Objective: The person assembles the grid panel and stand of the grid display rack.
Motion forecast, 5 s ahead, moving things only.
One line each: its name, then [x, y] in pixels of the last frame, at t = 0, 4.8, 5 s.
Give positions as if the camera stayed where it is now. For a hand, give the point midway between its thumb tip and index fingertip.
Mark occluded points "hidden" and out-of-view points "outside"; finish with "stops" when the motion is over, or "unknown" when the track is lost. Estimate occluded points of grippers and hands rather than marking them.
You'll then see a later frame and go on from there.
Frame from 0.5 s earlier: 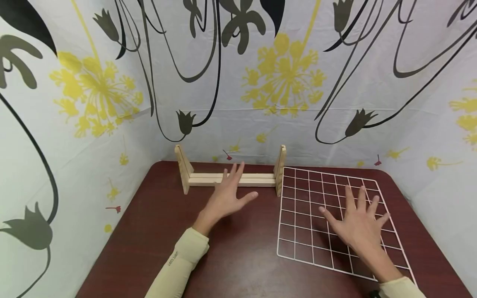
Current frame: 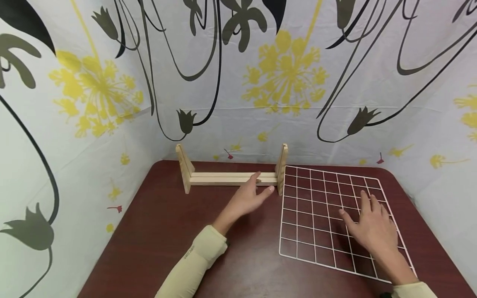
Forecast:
white wire grid panel: [341, 215] [335, 188] [327, 181]
left hand: [271, 178] [279, 164] [269, 162]
right hand: [357, 200] [408, 203] [403, 196]

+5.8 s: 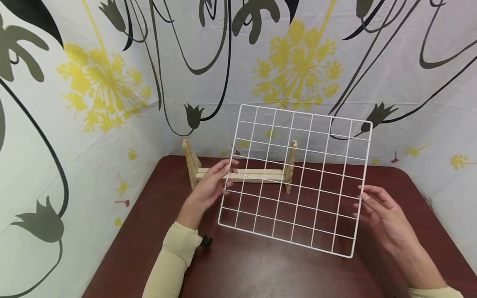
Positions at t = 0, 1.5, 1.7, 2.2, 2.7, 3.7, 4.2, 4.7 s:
white wire grid panel: [294, 178] [281, 170] [282, 165] [288, 160] [290, 162] [295, 163] [297, 162] [300, 164]
left hand: [239, 165] [224, 161] [226, 156] [228, 153] [229, 155] [232, 159] [221, 155] [190, 153]
right hand: [369, 193] [351, 180] [359, 178] [344, 169] [285, 153] [284, 142] [286, 142] [288, 143]

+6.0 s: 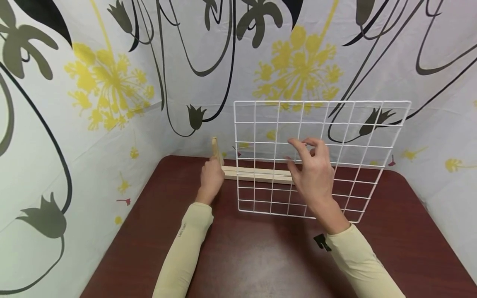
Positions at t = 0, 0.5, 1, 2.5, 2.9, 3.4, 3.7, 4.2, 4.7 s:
white wire grid panel: [309, 167] [317, 170] [320, 168] [306, 90] [307, 85] [304, 90] [304, 90] [303, 95] [302, 96]
wooden rack stand: [266, 175] [281, 176] stops
left hand: [222, 167] [235, 167] [239, 167] [238, 166] [238, 166] [238, 164] [239, 165] [239, 167] [236, 124]
right hand: [293, 148] [301, 149] [304, 149] [291, 72] [291, 69] [286, 73] [286, 75] [288, 80] [287, 84]

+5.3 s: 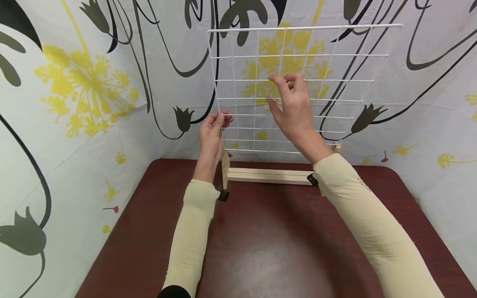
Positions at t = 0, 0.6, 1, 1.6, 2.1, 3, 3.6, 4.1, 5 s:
white wire grid panel: [290, 99] [289, 99] [290, 101] [291, 101] [284, 111] [281, 128] [280, 133] [281, 133] hidden
left hand: [229, 113] [228, 113] [229, 113] [230, 111] [228, 121] [228, 134] stops
right hand: [274, 86] [356, 80] [371, 82] [365, 88] [354, 95] [346, 117] [345, 123] [344, 126] unknown

